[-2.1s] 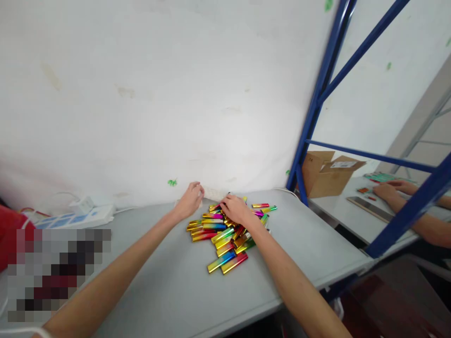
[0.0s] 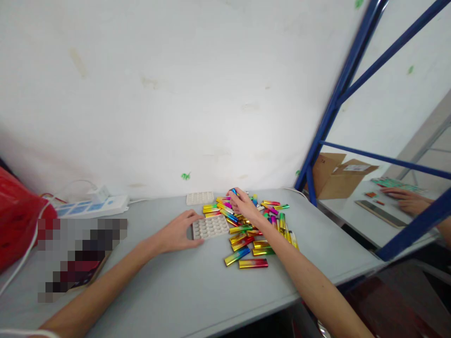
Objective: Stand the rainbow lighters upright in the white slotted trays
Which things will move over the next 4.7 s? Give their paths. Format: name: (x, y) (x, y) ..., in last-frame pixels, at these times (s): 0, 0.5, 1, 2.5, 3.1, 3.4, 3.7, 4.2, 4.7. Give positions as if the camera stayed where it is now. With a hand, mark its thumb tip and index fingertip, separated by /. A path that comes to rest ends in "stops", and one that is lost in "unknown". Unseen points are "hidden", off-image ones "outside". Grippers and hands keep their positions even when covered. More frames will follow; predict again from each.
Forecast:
blue and gold lighter: (238, 195) (234, 200) (210, 218) (194, 216) stops
gold and silver lighter: hidden hidden hidden (239, 196) (220, 208) (214, 209) (218, 210) (205, 214) (202, 220)
left hand: (201, 241)/(205, 221) (198, 245)/(196, 222) (197, 246)/(197, 224) stops

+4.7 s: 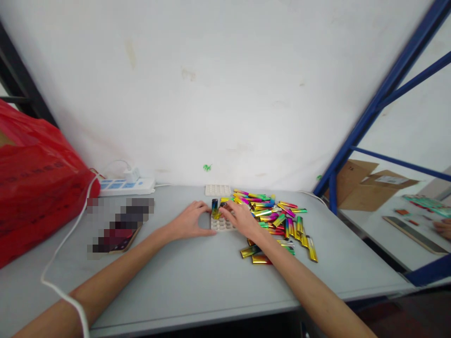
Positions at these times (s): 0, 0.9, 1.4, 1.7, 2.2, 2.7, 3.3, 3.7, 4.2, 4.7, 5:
magenta and gold lighter: hidden (241, 192) (243, 190) (248, 182) (241, 197) (239, 201) (223, 213) (215, 212) stops
right hand: (218, 208)/(222, 215) (251, 194)/(249, 189) (244, 191)/(244, 192) (248, 182)/(247, 183) (239, 186)/(239, 201) (239, 188)/(238, 207) (219, 207)/(223, 214) (210, 213)/(219, 216) (261, 196)/(257, 193) (260, 194)/(257, 190) (257, 184)/(256, 181)

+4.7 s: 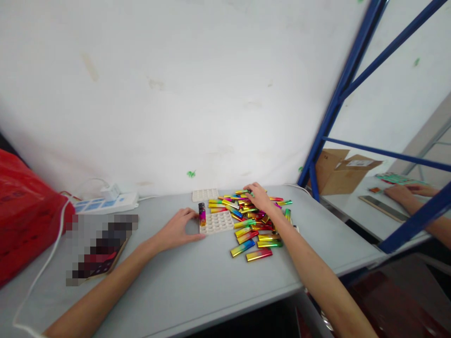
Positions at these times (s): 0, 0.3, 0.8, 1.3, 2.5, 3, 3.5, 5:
green and gold lighter: (243, 192) (241, 192) (225, 197) (228, 203) (206, 221) stops
blue and gold lighter: hidden hidden hidden hidden hidden hidden (262, 195) (236, 197)
right hand: (247, 193)/(244, 190) (241, 184)/(240, 181) (222, 197)/(220, 194) (219, 198)/(227, 208) (201, 222)/(208, 223) (234, 197)/(233, 198) (265, 197)/(260, 193) (227, 193)/(233, 205)

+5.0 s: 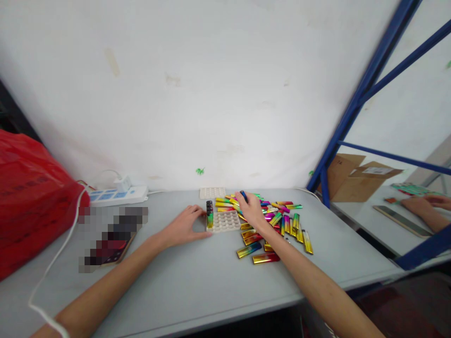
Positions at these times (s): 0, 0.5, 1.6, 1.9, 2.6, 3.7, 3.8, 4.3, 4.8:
blue and gold lighter: (244, 197) (218, 218) (210, 222) (209, 222) (210, 222) (208, 227) stops
blue and gold lighter: hidden hidden (256, 202) (255, 202) (248, 194) (224, 206) (225, 210) (218, 213) (218, 213)
right hand: (235, 192)/(241, 204) (213, 213)/(223, 223) (259, 204)/(256, 201) (259, 204)/(257, 202) (248, 185)/(246, 190) (222, 205)/(223, 209) (222, 206)/(222, 205) (218, 217)/(216, 212) (251, 200)/(248, 199)

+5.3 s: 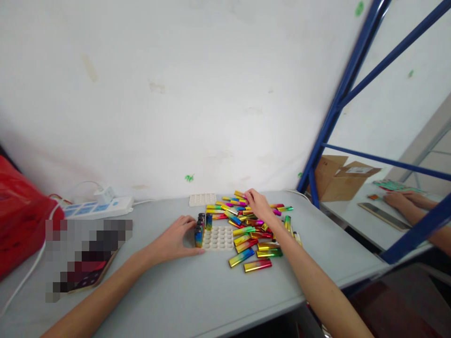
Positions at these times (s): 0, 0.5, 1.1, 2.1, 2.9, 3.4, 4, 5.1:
red and gold lighter: (242, 195) (236, 208) (235, 208) (215, 223) (207, 225) stops
right hand: (246, 194)/(243, 199) (234, 195)/(234, 205) (225, 201)/(236, 214) (209, 222)/(217, 227) (231, 208)/(230, 208) (238, 208)/(237, 208) (231, 214)/(232, 214) (226, 199)/(232, 209)

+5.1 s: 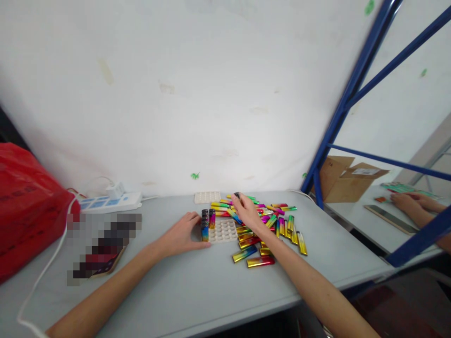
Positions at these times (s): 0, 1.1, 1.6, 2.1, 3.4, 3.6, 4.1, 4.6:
gold and silver lighter: (236, 200) (221, 222) (213, 224) stops
magenta and gold lighter: hidden hidden hidden (243, 201) (242, 197) (240, 201) (234, 209) (221, 219)
right hand: (231, 196)/(236, 206) (215, 214)/(223, 222) (210, 226)/(219, 227) (247, 203)/(245, 201) (243, 189)/(244, 192) (236, 193)/(237, 197) (225, 204)/(232, 217) (217, 216)/(224, 223)

